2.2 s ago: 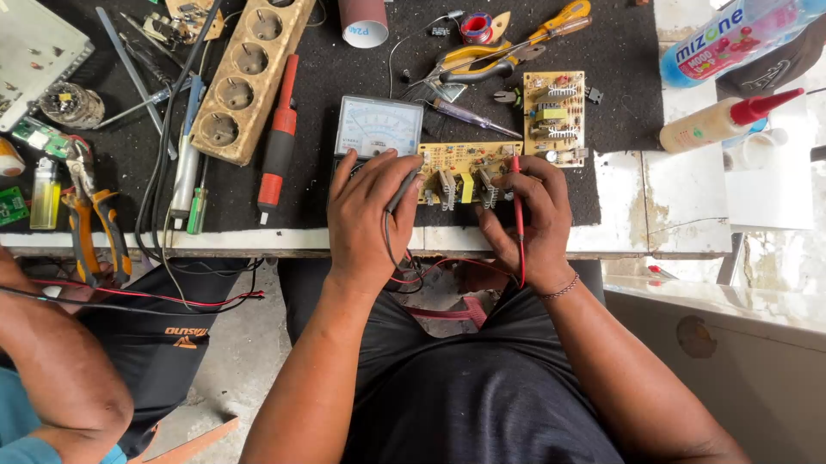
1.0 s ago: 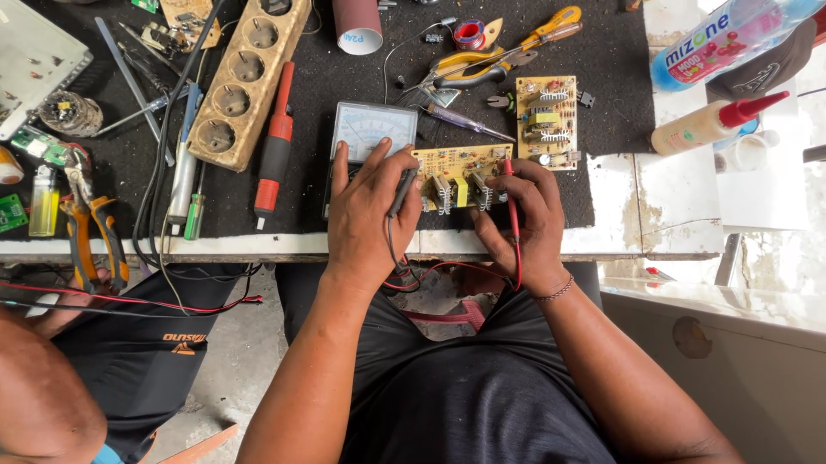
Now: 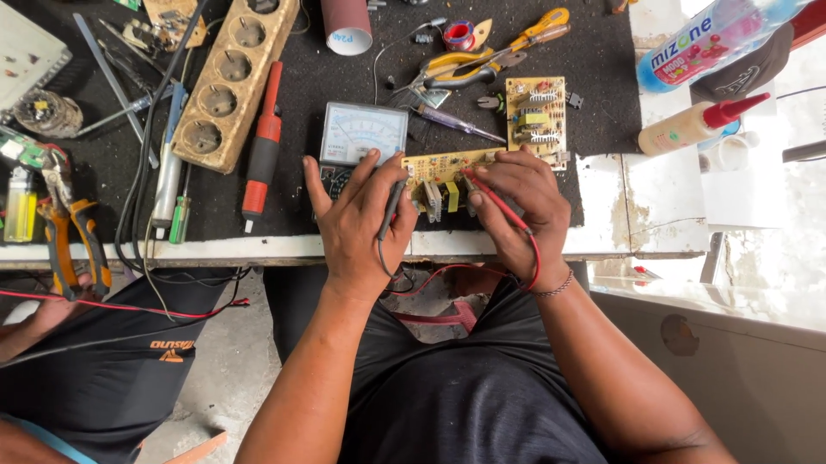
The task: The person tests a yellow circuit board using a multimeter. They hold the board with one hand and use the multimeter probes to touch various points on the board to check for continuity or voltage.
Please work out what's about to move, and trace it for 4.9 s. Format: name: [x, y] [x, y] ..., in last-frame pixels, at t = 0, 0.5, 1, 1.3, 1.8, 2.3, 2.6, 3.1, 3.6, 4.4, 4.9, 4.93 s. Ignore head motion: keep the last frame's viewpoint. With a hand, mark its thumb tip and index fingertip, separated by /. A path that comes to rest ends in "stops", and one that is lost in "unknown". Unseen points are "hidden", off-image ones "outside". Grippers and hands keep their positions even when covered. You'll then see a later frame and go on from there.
red multimeter probe: [496, 200] [483, 192] [473, 193] [473, 193] [473, 194] stops
right hand: [472, 194]/[477, 171] [463, 186]/[475, 181] [454, 183]/[463, 180] [456, 184]/[463, 180] [456, 184]/[463, 181] [460, 186]/[471, 185] stops

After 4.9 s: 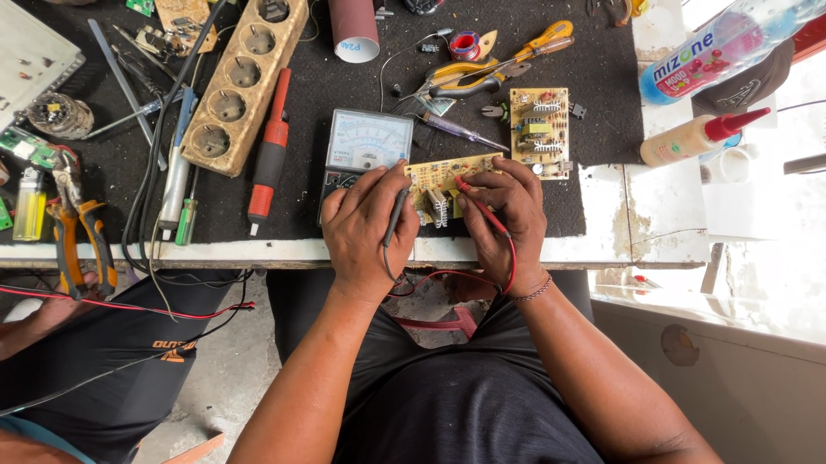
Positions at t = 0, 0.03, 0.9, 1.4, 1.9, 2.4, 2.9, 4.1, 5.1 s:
red multimeter probe: [480, 206] [480, 206] [486, 209] [481, 209] [482, 208] [484, 209] [484, 208] [543, 198] [553, 201]
right hand: [462, 195]/[470, 197] [462, 196]/[470, 197] [465, 198]/[475, 199] [462, 199]/[470, 199] [462, 196]/[471, 197] [462, 198]/[470, 198] [463, 198]/[469, 198] [509, 198]/[524, 176] [505, 210]/[529, 183]

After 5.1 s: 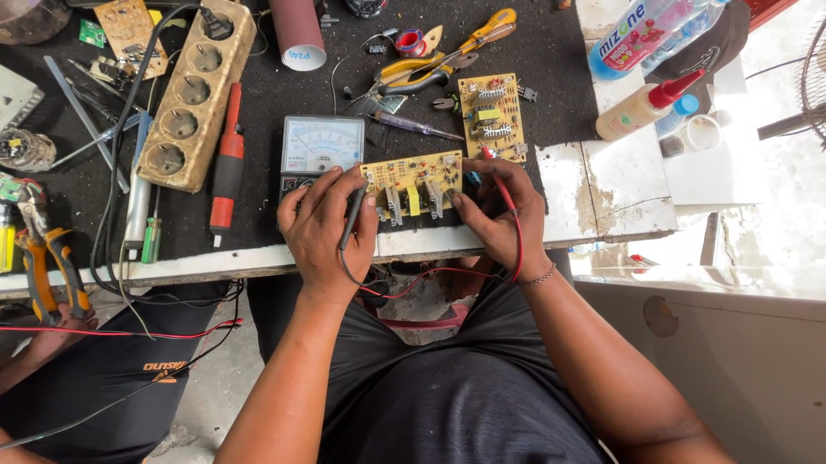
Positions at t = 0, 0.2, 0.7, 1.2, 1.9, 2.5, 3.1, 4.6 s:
red multimeter probe: [501, 184] [500, 185] [499, 186] [500, 188] [523, 191] [518, 192] [521, 194] [519, 202]
right hand: [456, 198]/[476, 169] [454, 197]/[474, 168] [454, 200]/[476, 172] [452, 204]/[477, 176] [482, 201]/[495, 172] [483, 195]/[501, 183] [491, 196]/[504, 182] [479, 207]/[498, 186]

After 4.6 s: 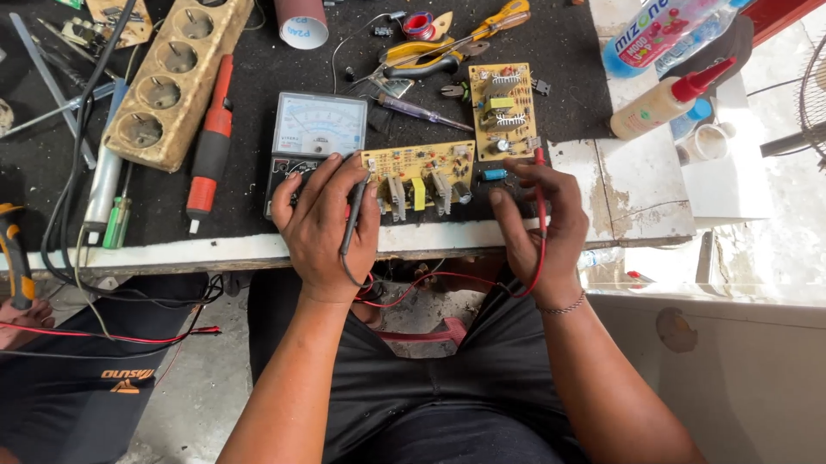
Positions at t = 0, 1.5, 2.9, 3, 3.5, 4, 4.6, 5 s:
red multimeter probe: [541, 188] [497, 183] [493, 186] [493, 187] [492, 186] [496, 184] [552, 123] [522, 175]
right hand: [494, 193]/[517, 170] [435, 206]/[480, 160] [435, 206]/[477, 160] [434, 207]/[476, 161] [434, 207]/[476, 161] [435, 208]/[480, 159] [514, 138]/[531, 106] [482, 187]/[503, 166]

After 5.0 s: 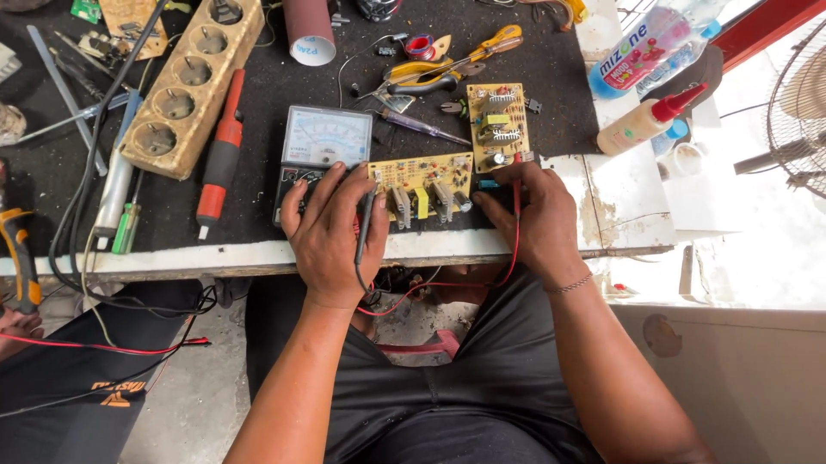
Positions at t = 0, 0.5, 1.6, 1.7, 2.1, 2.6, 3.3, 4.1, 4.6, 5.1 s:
yellow circuit board with heat sinks: [421, 188] [421, 187] [421, 188] [421, 190] [423, 191] [423, 186] [433, 183] stops
yellow circuit board with heat sinks: [498, 126] [498, 126] [495, 110] [480, 126] [443, 136] [429, 141] stops
red multimeter probe: [518, 187] [583, 142] [542, 138] [530, 146] [495, 149] [505, 158] [512, 161] [483, 194] [471, 200] [466, 196]
black multimeter probe: [364, 227] [363, 226] [363, 228] [363, 227] [363, 229] [367, 222] [373, 217] [368, 224] [375, 211] [371, 210]
small blue capacitor: [487, 184] [556, 124] hidden hidden hidden [548, 122] stops
left hand: [381, 195]/[374, 185] [381, 195]/[374, 185] [380, 195]/[373, 186] [380, 196]/[373, 186] [381, 199]/[376, 188] [386, 194]/[376, 182] [392, 194]/[388, 175] [382, 196]/[375, 184] [395, 192]/[385, 176] [389, 190]/[378, 177]
right hand: [480, 198]/[499, 178] [548, 131]/[571, 123] [526, 144]/[518, 135] [516, 150]/[503, 141] [483, 156]/[465, 151] [473, 183]/[477, 158] [478, 172]/[492, 158] [479, 197]/[476, 169] [458, 201]/[466, 187] [456, 199]/[465, 185]

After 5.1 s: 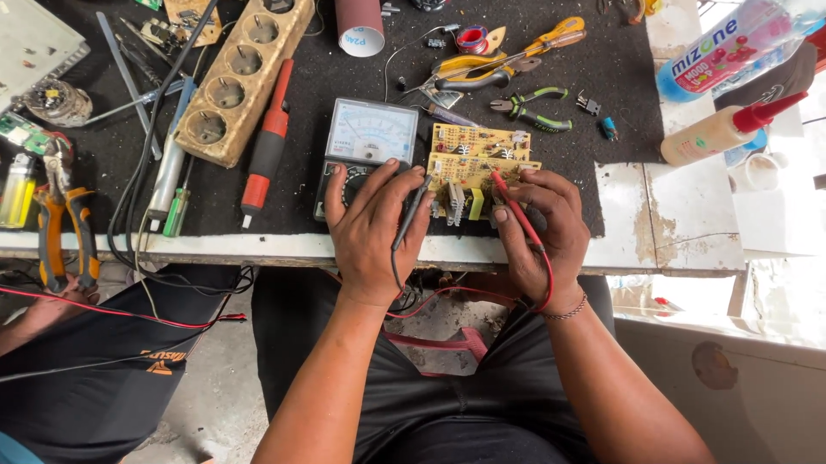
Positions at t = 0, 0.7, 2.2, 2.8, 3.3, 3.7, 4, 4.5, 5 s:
red multimeter probe: [514, 205] [514, 206] [516, 207] [537, 210] [519, 204] stops
right hand: [502, 207]/[513, 193] [503, 208]/[513, 191] [509, 208]/[511, 195] [528, 210]/[533, 200] [506, 206]/[513, 197] [502, 205]/[506, 193] stops

